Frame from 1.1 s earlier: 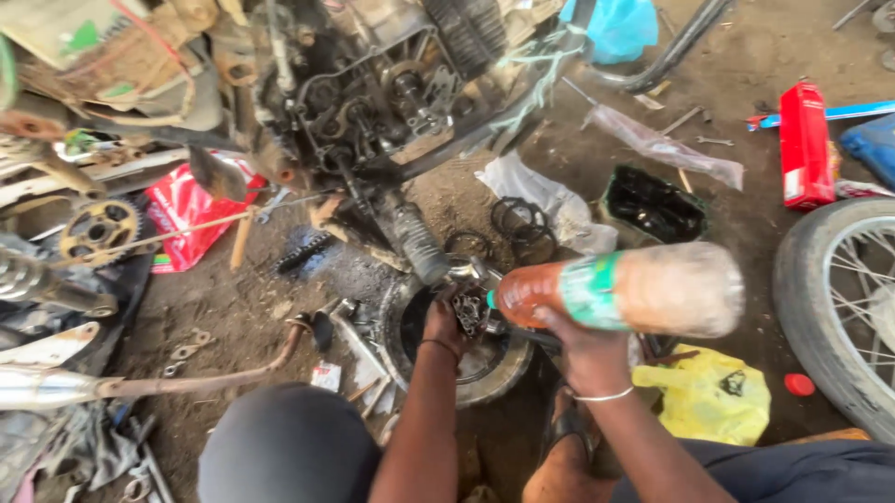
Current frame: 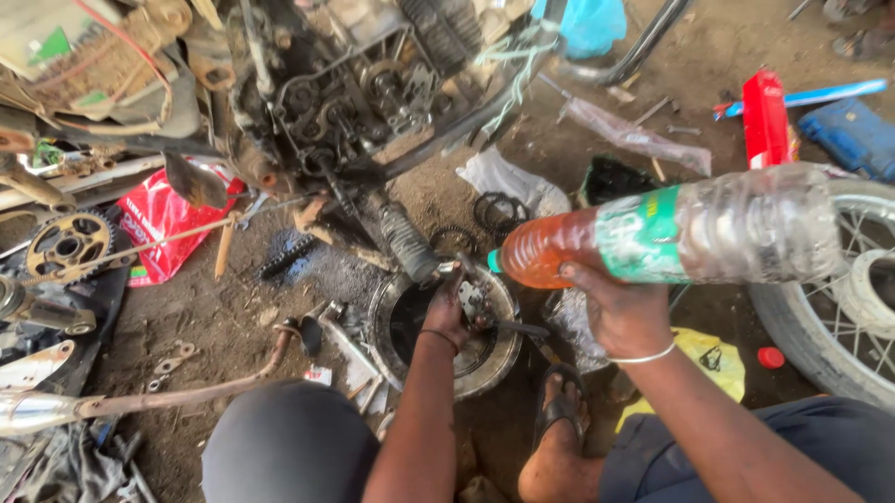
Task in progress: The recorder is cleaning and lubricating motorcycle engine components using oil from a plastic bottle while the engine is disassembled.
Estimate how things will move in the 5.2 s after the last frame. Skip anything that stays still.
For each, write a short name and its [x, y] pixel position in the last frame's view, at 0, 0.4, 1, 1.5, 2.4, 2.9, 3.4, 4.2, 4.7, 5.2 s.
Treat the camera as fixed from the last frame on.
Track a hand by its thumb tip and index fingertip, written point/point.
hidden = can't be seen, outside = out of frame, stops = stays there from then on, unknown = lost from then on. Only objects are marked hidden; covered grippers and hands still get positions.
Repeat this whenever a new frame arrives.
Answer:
plastic bottle with green label and reddish liquid: [664, 235] [727, 135] [697, 159] [700, 178] [692, 198] [696, 182] [685, 203] [685, 201] [674, 213] [680, 205]
small metal engine part (oil pump): [474, 305] [465, 287] [476, 285] [487, 285] [490, 293] [492, 297] [487, 292] [477, 277] [474, 276] [478, 283]
left hand: [457, 265]/[471, 277] [440, 252]/[460, 259] [461, 254]/[486, 256] [484, 267]/[493, 254] unknown
right hand: [576, 271]/[605, 226] [629, 207]/[668, 133] [627, 212]/[657, 148] [623, 227]/[656, 164] [586, 253]/[620, 189] [627, 235]/[660, 172] [627, 247]/[658, 189] [635, 249]/[662, 198] [627, 256]/[658, 194] [648, 248]/[682, 186]

